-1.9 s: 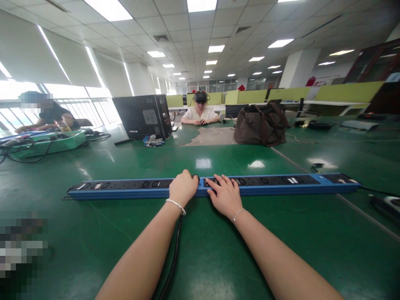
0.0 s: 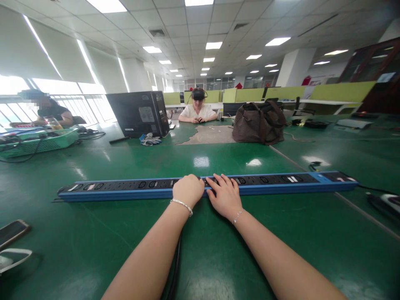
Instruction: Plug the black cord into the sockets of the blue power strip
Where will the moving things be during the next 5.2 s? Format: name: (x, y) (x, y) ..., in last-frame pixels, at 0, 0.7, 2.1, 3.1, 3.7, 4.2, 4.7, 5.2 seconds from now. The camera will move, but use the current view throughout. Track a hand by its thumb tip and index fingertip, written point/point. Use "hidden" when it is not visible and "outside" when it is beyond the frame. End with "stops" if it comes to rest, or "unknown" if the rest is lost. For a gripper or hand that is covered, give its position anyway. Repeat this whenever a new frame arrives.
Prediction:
black power cord with plug: (179, 254) (180, 251) (133, 241) (142, 282) (144, 247) (144, 246) (145, 244) (145, 247)
left hand: (201, 179)/(194, 183) (200, 180)/(195, 187) (153, 174)/(151, 180) (166, 180)/(161, 193) (166, 183)/(161, 195) (166, 184)/(161, 195) (168, 180)/(159, 187) (166, 180)/(158, 183)

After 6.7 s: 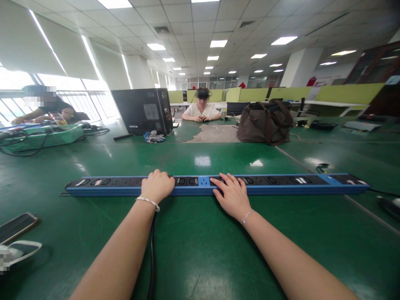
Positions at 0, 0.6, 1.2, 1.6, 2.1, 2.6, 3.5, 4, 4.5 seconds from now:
black power cord with plug: (152, 243) (156, 255) (163, 279) (160, 263) (158, 256) (158, 252) (160, 253) (161, 253) (165, 253)

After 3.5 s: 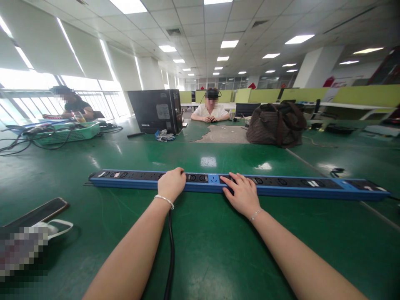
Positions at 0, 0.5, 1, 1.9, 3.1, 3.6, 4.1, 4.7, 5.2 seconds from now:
black power cord with plug: (172, 242) (173, 242) (176, 243) (153, 231) (112, 234) stops
left hand: (183, 173)/(183, 172) (183, 173)/(183, 172) (183, 173)/(182, 171) (154, 156)/(153, 158) (127, 168)/(126, 169) (129, 168)/(127, 169) (133, 170)/(129, 169) stops

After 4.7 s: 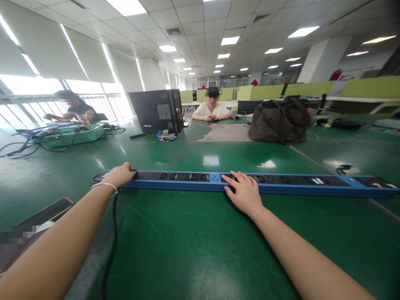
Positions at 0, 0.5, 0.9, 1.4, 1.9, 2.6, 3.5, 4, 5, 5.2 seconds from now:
black power cord with plug: (116, 231) (117, 232) (117, 230) (117, 230) (118, 224) (123, 227) (120, 229) (140, 235) (151, 241) (155, 243)
left hand: (135, 171)/(130, 171) (136, 172)/(131, 172) (138, 172)/(129, 170) (137, 171)/(129, 172) (129, 167)/(127, 171) (133, 164)/(127, 171) (121, 165)/(123, 169) (173, 168)/(170, 177) (183, 168)/(177, 170) (186, 171)/(180, 171)

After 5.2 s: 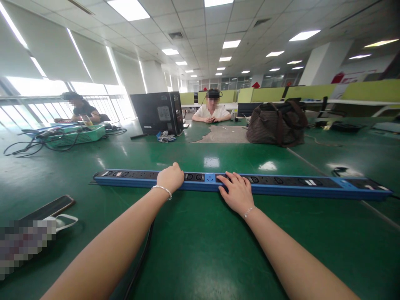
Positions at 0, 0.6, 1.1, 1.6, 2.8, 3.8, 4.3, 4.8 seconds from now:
black power cord with plug: (149, 240) (150, 240) (150, 255) (162, 227) (188, 228) (195, 231) stops
left hand: (182, 171)/(176, 171) (181, 172)/(177, 173) (181, 171)/(176, 173) (174, 160)/(168, 163) (202, 173)/(203, 174) (211, 177)/(209, 177) (200, 174)/(197, 177) (202, 183)/(198, 173)
right hand: (221, 186)/(218, 178) (221, 186)/(218, 178) (221, 186)/(218, 178) (221, 186)/(220, 177) (221, 186)/(220, 177) (221, 187)/(221, 176) (209, 186)/(208, 173) (208, 179)/(207, 174)

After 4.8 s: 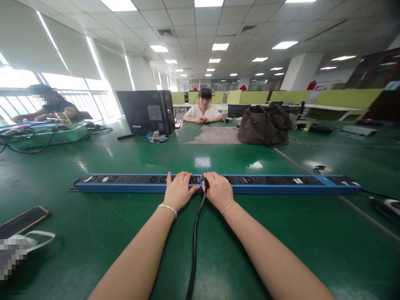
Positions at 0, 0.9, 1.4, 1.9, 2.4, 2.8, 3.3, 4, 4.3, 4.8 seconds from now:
black power cord with plug: (195, 235) (195, 236) (196, 234) (211, 231) (254, 233) (253, 233) (246, 235) (242, 237) (243, 236) (246, 238)
right hand: (204, 181)/(203, 176) (205, 182)/(202, 176) (205, 179)/(204, 173) (226, 170)/(226, 162) (242, 174)/(244, 172) (240, 176)/(240, 173) (238, 178)/(236, 174) stops

